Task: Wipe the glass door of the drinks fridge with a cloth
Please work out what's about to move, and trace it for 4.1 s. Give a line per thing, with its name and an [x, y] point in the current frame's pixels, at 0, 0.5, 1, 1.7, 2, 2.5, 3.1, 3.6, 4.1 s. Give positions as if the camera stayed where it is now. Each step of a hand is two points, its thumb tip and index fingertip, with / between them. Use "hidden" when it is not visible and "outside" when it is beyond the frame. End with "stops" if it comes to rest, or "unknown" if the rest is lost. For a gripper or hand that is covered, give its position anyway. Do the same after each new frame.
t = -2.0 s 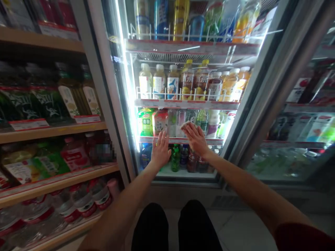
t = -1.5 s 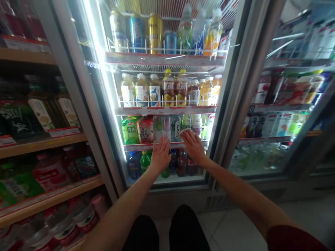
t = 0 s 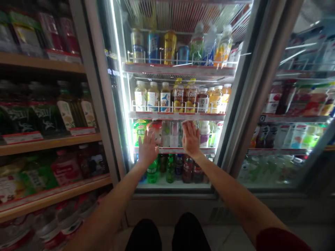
small white cloth: [187, 127] [150, 129] [136, 160] [166, 214] [165, 217] [157, 142] [135, 111] [138, 116] [156, 120]
left hand: [157, 146]/[155, 132] [136, 150]/[132, 137] [90, 175]/[89, 171] [85, 165]/[91, 167] unknown
right hand: [184, 136]/[181, 124] [153, 139]/[145, 131] [139, 166]/[130, 166] [166, 203]/[166, 211] [165, 206]/[166, 217] [158, 139]/[158, 138] [137, 115]/[132, 108] [139, 126]/[139, 108] [161, 126]/[157, 112]

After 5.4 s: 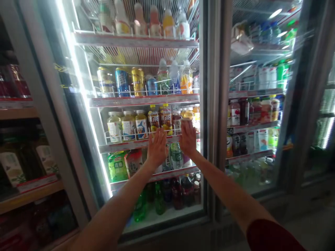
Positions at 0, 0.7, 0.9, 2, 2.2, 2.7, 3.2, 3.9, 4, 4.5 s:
small white cloth: [186, 125] [175, 112] [146, 118] [119, 126] [98, 128] [100, 133] [111, 138] [107, 146] [124, 147] [126, 144]
left hand: [165, 146]/[167, 131] [127, 145]/[122, 132] [127, 145]/[125, 131] [126, 135]/[124, 124] [112, 135]/[107, 123] [114, 141]/[110, 129] [119, 148]/[116, 137] [119, 154]/[116, 143] [129, 157]/[129, 146] [130, 155]/[125, 143]
right hand: [183, 134]/[183, 121] [164, 125]/[164, 109] [145, 130]/[141, 115] [145, 141]/[137, 129] [143, 140]/[135, 128] [148, 142]/[140, 129] [148, 149]/[141, 135] [150, 155]/[143, 142] [149, 157]/[141, 145] [141, 160]/[132, 151]

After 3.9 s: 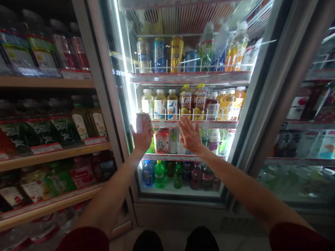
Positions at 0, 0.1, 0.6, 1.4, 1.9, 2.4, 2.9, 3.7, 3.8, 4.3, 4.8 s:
small white cloth: [142, 120] [157, 123] [159, 121] [166, 121] [186, 123] [208, 123] [200, 133] [163, 143] [161, 154] [146, 157] [141, 155]
left hand: [152, 130]/[149, 119] [160, 133]/[161, 123] [161, 132]/[158, 120] [145, 147]/[139, 136] [167, 142]/[165, 128] [183, 143]/[184, 129] [182, 148]/[184, 134] [155, 164]/[153, 152] [153, 167]/[150, 154] [140, 172]/[137, 160] [137, 174]/[134, 162]
right hand: [180, 135]/[176, 121] [179, 136]/[174, 123] [172, 137]/[165, 128] [166, 129]/[160, 117] [185, 132]/[181, 120] [204, 133]/[204, 119] [200, 140]/[198, 127] [169, 152]/[160, 146] [165, 159]/[156, 156] [150, 162]/[141, 159] [147, 160]/[137, 158]

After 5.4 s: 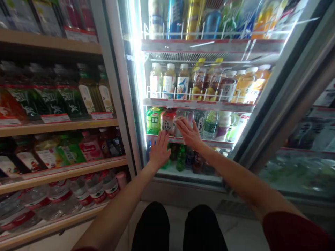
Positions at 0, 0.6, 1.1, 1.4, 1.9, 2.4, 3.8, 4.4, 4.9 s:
small white cloth: [179, 122] [200, 135] [216, 140] [235, 137] [246, 138] [204, 145] [142, 143] [156, 136] [165, 116]
left hand: [169, 149]/[168, 135] [191, 152]/[193, 138] [202, 159]/[206, 146] [206, 162]/[209, 149] [205, 162]/[208, 149] [185, 162]/[187, 150] [136, 164]/[134, 151] [148, 156]/[146, 144] [156, 149]/[155, 135]
right hand: [182, 135]/[174, 127] [203, 143]/[196, 134] [220, 148]/[211, 139] [228, 147]/[231, 135] [237, 144]/[242, 133] [205, 150]/[199, 142] [145, 152]/[137, 147] [160, 144]/[151, 138] [168, 131]/[159, 123]

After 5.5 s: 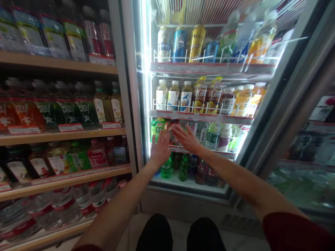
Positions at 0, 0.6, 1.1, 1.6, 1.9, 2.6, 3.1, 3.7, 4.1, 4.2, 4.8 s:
small white cloth: [174, 129] [173, 103] [153, 104] [171, 106] [192, 99] [233, 94] [246, 106] [231, 120] [231, 131] [235, 133] [240, 152]
left hand: [170, 147]/[169, 134] [166, 133]/[164, 120] [152, 128]/[149, 114] [168, 122]/[165, 107] [180, 122]/[179, 106] [197, 125]/[199, 110] [199, 133]/[201, 118] [213, 140]/[218, 126] [209, 150]/[213, 139] [207, 152]/[211, 140] [202, 168]/[205, 155]
right hand: [181, 135]/[171, 128] [175, 118]/[167, 108] [157, 112]/[147, 105] [175, 114]/[165, 104] [192, 110]/[185, 97] [226, 110]/[227, 93] [232, 118]/[238, 103] [232, 128]/[232, 114] [229, 139]/[232, 126] [231, 141]/[235, 128] [229, 158]/[234, 148]

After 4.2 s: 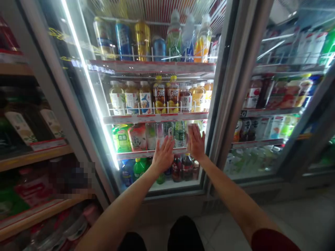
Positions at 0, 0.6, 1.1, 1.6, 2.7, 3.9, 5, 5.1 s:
small white cloth: [193, 130] [200, 147] [180, 153] [163, 160] [124, 168] [112, 157] [151, 124] [151, 130]
left hand: [172, 154]/[174, 141] [170, 170]/[171, 156] [166, 171]/[167, 158] [154, 174]/[154, 160] [119, 188]/[117, 174] [113, 183]/[109, 168] [135, 163]/[133, 148] [139, 160]/[137, 145]
right hand: [191, 138]/[191, 126] [194, 154]/[195, 144] [180, 160]/[177, 151] [166, 166]/[159, 160] [129, 174]/[119, 172] [119, 161]/[105, 160] [154, 139]/[144, 130] [157, 140]/[146, 133]

